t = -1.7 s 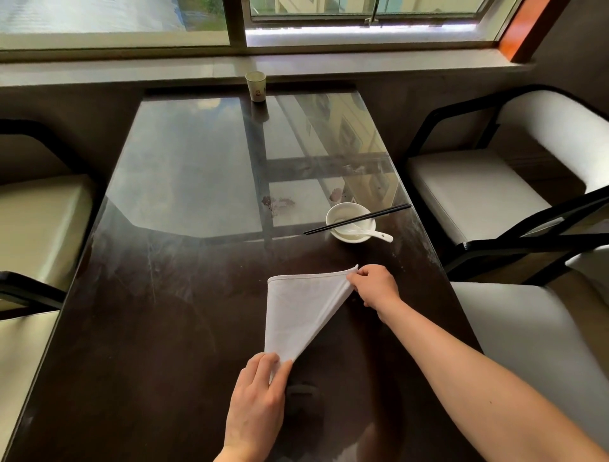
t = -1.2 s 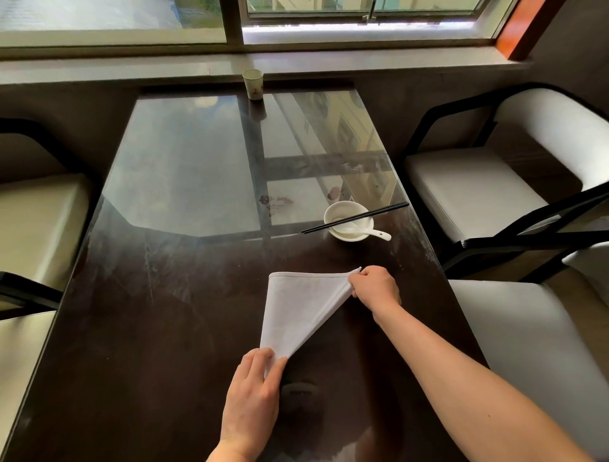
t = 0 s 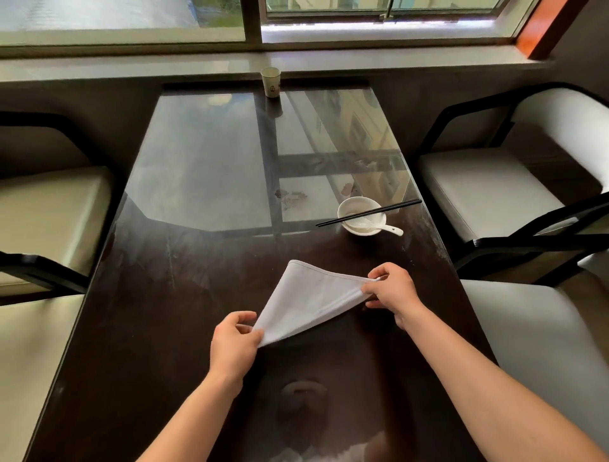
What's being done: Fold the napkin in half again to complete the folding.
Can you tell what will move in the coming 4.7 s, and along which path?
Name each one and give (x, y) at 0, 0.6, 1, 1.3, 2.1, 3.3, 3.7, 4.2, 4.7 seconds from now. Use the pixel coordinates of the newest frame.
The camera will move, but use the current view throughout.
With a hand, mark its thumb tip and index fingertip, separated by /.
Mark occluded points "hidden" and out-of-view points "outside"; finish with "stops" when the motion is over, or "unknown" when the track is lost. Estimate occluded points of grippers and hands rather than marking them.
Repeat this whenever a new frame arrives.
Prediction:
white cloth napkin: (305, 298) (268, 355) (258, 357) (257, 357) (259, 364) stops
left hand: (260, 330)/(255, 314) (207, 368)/(211, 350) (258, 389)/(246, 342) (265, 400)/(251, 355) (264, 404)/(265, 363) (267, 393)/(266, 355) (266, 394)/(262, 350) (263, 368)/(257, 326) (254, 364)/(236, 322)
right hand: (364, 292)/(369, 281) (344, 365)/(348, 368) (278, 392)/(284, 350) (269, 407)/(275, 355) (274, 414)/(296, 352) (254, 368)/(258, 315) (256, 360)/(269, 305) (284, 386)/(309, 326) (283, 385)/(310, 325)

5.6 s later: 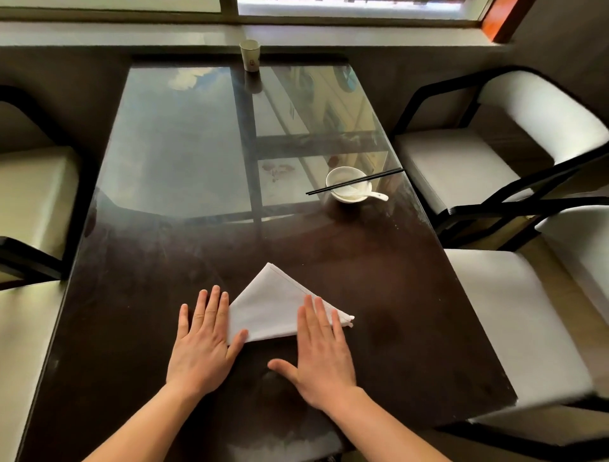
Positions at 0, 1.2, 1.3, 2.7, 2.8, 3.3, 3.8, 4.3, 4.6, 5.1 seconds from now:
white cloth napkin: (271, 309) (271, 309) (271, 309) (271, 309) (271, 309) (272, 313) (272, 317) (298, 309) (324, 294) (354, 254)
left hand: (244, 328)/(221, 295) (244, 328)/(223, 294) (244, 329)/(227, 295) (241, 346)/(209, 311) (236, 344)/(202, 311) (223, 330)/(204, 320) (215, 342)/(216, 335) (239, 331)/(243, 323) (265, 312)/(271, 305) (301, 271)/(307, 264)
right hand: (271, 359)/(305, 307) (281, 326)/(290, 275) (267, 334)/(276, 280) (309, 374)/(323, 317) (312, 365)/(323, 314) (332, 313)/(341, 300) (330, 318)/(341, 319) (359, 310)/(359, 308) (382, 297)/(382, 296) (405, 261)/(405, 261)

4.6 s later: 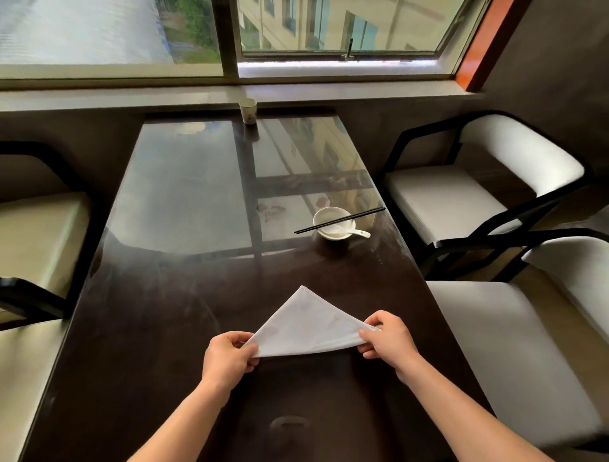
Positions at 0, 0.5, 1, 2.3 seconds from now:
white cloth napkin: (305, 329) (334, 291) (344, 274) (344, 273)
left hand: (253, 347)/(258, 341) (287, 306)/(293, 299) (302, 286)/(304, 283) (323, 325)/(305, 288)
right hand: (364, 331)/(364, 330) (387, 295)/(386, 295) (393, 279)/(393, 279) (366, 317)/(379, 283)

